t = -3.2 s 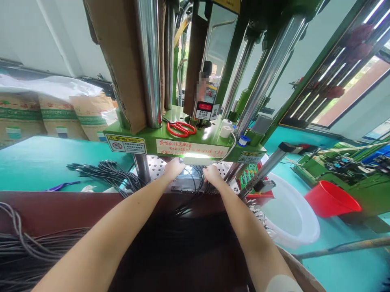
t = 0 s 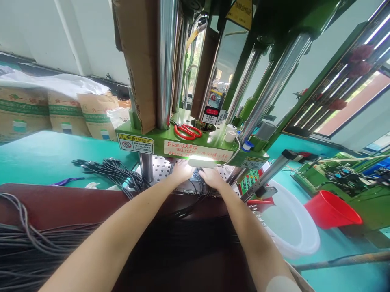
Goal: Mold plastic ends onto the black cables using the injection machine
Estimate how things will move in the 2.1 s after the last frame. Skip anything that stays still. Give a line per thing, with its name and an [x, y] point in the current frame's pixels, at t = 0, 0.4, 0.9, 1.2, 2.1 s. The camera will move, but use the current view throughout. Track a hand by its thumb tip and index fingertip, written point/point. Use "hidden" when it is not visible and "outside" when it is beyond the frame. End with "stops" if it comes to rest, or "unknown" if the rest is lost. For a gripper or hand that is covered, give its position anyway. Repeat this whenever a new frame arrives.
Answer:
left hand: [196, 166]/[196, 166] [200, 171]/[199, 168] [193, 169]/[192, 165] [189, 171]/[190, 165] [171, 222]/[181, 202]
right hand: [201, 171]/[201, 170] [198, 171]/[199, 170] [195, 168]/[196, 167] [189, 171]/[189, 168] [198, 167]/[198, 167]

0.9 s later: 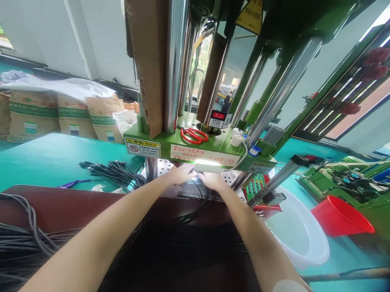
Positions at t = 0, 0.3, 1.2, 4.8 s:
left hand: [197, 173]/[196, 169] [193, 174]/[194, 169] [176, 228]/[186, 207] unknown
right hand: [199, 172]/[200, 170] [193, 174]/[193, 171] [202, 171]/[202, 171] [253, 289]/[255, 272]

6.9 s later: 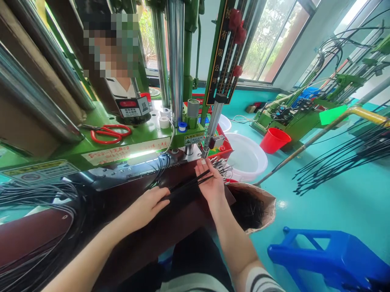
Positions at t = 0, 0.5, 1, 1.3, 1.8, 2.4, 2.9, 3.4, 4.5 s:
small bunch of black cables: [186, 187] [200, 189] [193, 187] [183, 196] [202, 238] [189, 237] [187, 243] [175, 237] [184, 242]
left hand: [168, 199]/[169, 199] [175, 204]/[172, 212] [164, 197]/[163, 201] [154, 202]/[158, 199] [161, 288]/[159, 282] [196, 213]/[202, 222] [196, 202]/[197, 213] [170, 193]/[171, 197] [200, 198]/[193, 201]
right hand: [208, 165]/[207, 159] [227, 164]/[220, 159] [224, 169]/[218, 167] [211, 179]/[197, 187] [206, 194]/[193, 203] [178, 187]/[163, 184] [174, 214]/[158, 196] [180, 167]/[174, 161] [203, 188]/[195, 185]

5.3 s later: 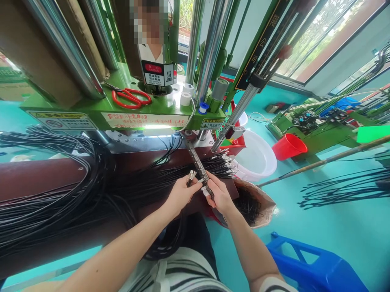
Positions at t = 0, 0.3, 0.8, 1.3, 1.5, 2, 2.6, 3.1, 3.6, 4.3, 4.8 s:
slotted metal fixture bar: [200, 169] [195, 170] [197, 170] [193, 169] [198, 169] [192, 172] [193, 170] [188, 174] [189, 175] [185, 175] [199, 169]
small bunch of black cables: [180, 225] [178, 227] [179, 227] [179, 228] [178, 226] [177, 227] [175, 228] [176, 227] [175, 229] [172, 224] [186, 209]
left hand: [203, 183]/[195, 186] [201, 184]/[194, 188] [198, 178]/[191, 182] [194, 177]/[190, 183] [176, 169]/[180, 173] [190, 176]/[187, 185] [168, 168]/[173, 171] [181, 177]/[177, 184] [172, 171]/[170, 177] [175, 167]/[172, 175] [160, 177]/[163, 176]
right hand: [208, 179]/[203, 171] [204, 183]/[200, 172] [207, 181]/[202, 173] [203, 185]/[199, 174] [207, 182]/[202, 172] [204, 186]/[198, 176] [207, 185]/[200, 174] [204, 187]/[196, 178] [205, 188]/[198, 178] [201, 193]/[195, 179] [215, 182]/[212, 174]

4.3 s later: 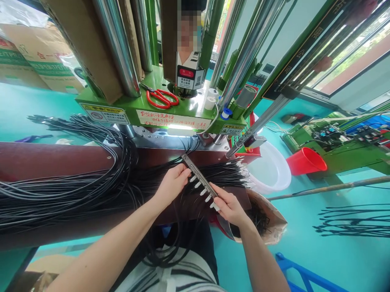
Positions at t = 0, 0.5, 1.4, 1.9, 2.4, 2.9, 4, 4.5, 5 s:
slotted metal fixture bar: [200, 178] [215, 174] [190, 155] stops
small bunch of black cables: [190, 148] [190, 148] [190, 148] [190, 145] [190, 145] [190, 144] [184, 140] [180, 136] [180, 140]
small bunch of black cables: [185, 225] [198, 212] [191, 178] [191, 172] [192, 174] [192, 175] [197, 180] stops
left hand: [192, 169]/[188, 176] [178, 177]/[179, 176] [174, 151]/[173, 148] [177, 137]/[182, 131] [179, 140]/[182, 133] [179, 140]/[181, 132] [172, 127]/[179, 133] [175, 129]/[179, 133] [176, 130]/[179, 133]
right hand: [214, 199]/[208, 183] [229, 190]/[226, 181] [206, 154]/[197, 150] [206, 155]/[197, 151] [206, 154]/[197, 151] [206, 155]/[197, 151] [208, 138]/[203, 132] unknown

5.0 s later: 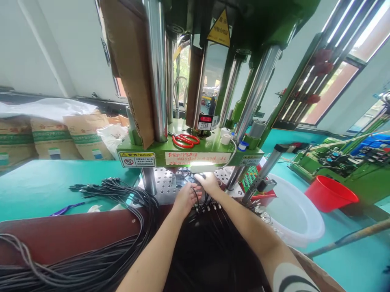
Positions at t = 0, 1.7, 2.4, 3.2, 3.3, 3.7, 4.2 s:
slotted metal fixture bar: hidden hidden [202, 185] [205, 196] [205, 197] [203, 199] hidden
slotted metal fixture bar: [208, 204] [208, 204] [208, 204] [208, 204] [208, 204] [206, 204] [208, 195]
small bunch of black cables: [199, 193] [216, 200] [153, 258] [136, 206] [135, 203] hidden hidden
small bunch of black cables: [213, 231] [213, 231] [213, 231] [213, 231] [213, 231] [220, 239] [222, 235]
left hand: [192, 183]/[196, 185] [211, 185]/[222, 187] [141, 260]/[138, 285] unknown

